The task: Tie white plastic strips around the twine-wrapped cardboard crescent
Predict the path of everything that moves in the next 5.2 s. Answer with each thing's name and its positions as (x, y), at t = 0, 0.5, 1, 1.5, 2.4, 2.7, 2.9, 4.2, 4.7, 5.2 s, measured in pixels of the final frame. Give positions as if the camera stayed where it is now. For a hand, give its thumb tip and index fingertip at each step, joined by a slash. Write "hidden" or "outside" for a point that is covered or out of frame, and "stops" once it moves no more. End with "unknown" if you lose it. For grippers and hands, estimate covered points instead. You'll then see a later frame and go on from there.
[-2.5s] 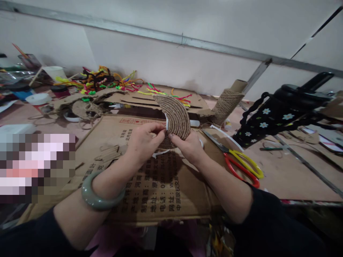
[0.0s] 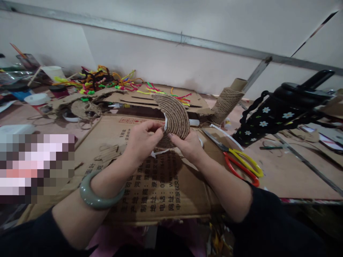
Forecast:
left hand: (162, 129)/(166, 129) (163, 132)/(166, 132) (162, 132)/(165, 133) (163, 132)/(164, 133) (166, 131)/(163, 132) (166, 130)/(163, 132) (167, 130)/(162, 131) (162, 128)/(163, 131) (161, 125)/(160, 128) (157, 121)/(158, 124)

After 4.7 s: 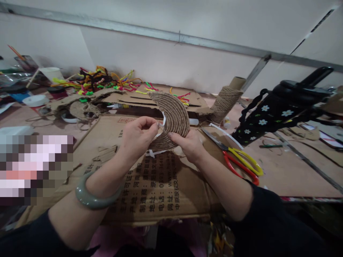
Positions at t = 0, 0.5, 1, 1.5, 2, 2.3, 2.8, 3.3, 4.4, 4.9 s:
short white plastic strip: (163, 122) (162, 121) (165, 121) (161, 120) (154, 117) (151, 115) (136, 108) hidden hidden hidden
left hand: (159, 125)/(159, 128) (155, 120)/(156, 124) (167, 128)/(163, 125) (157, 122)/(157, 124) (149, 116)/(149, 117) (145, 112)/(145, 117) (137, 109)/(135, 113) (159, 123)/(158, 125) (161, 122)/(164, 131) (160, 121)/(158, 125)

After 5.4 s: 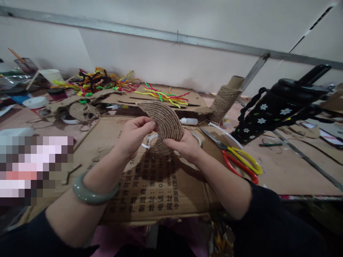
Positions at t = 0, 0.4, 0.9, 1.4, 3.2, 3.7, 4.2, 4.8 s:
twine-wrapped cardboard crescent: (169, 126) (169, 127) (169, 126) (179, 116) hidden (137, 120) (153, 128) (157, 129)
short piece of jute twine: hidden hidden hidden hidden hidden (198, 133) (198, 97) (166, 122)
left hand: (159, 124)/(157, 127) (158, 124)/(154, 123) (155, 123)/(153, 123) (155, 116)/(154, 125) unknown
right hand: (162, 141)/(162, 136) (162, 142)/(162, 137) (162, 142)/(162, 136) (170, 129)/(168, 125) (198, 147)/(193, 149) (202, 129)/(200, 133) (204, 87)/(203, 88) (171, 121)/(163, 123)

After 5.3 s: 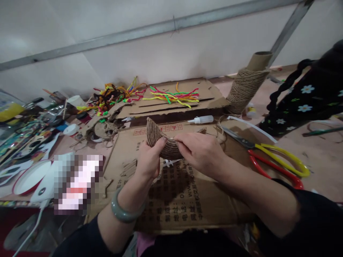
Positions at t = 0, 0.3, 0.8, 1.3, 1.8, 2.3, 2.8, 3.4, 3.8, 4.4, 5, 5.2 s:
right hand: (178, 143)/(175, 142) (180, 143)/(177, 143) (180, 142)/(180, 143) (181, 143)/(181, 146) (181, 145)/(180, 147) (179, 146)/(176, 144) (179, 147)/(175, 142) (180, 145)/(179, 145) (181, 145)/(181, 146) (180, 146)/(178, 147) (181, 145)/(177, 147) (181, 140)/(179, 142)

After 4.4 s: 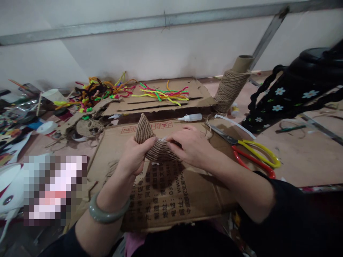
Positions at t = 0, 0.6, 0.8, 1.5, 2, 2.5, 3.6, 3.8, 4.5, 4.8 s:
twine-wrapped cardboard crescent: (158, 150) (158, 149) (159, 142) (149, 140) (148, 140) (155, 146) (160, 148) (159, 149) (152, 142) (141, 134)
short piece of jute twine: (163, 141) (165, 139) (166, 135) hidden hidden hidden (166, 141) (165, 140) (179, 132) (207, 133)
left hand: (158, 138)/(153, 138) (160, 138)/(154, 136) (162, 137)/(159, 133) (150, 132)/(146, 127) (150, 132)/(144, 128) (156, 136)/(152, 133) (163, 141)/(160, 138) (162, 139)/(158, 137) (157, 136)/(153, 132) (146, 129)/(143, 126)
right hand: (169, 144)/(167, 145) (170, 142)/(166, 144) (170, 138)/(168, 139) (168, 142)/(167, 117) (180, 130)/(172, 125) (174, 137)/(169, 137) (170, 144)/(169, 149) (170, 144)/(169, 148) (181, 129)/(178, 129) (208, 126)/(207, 128)

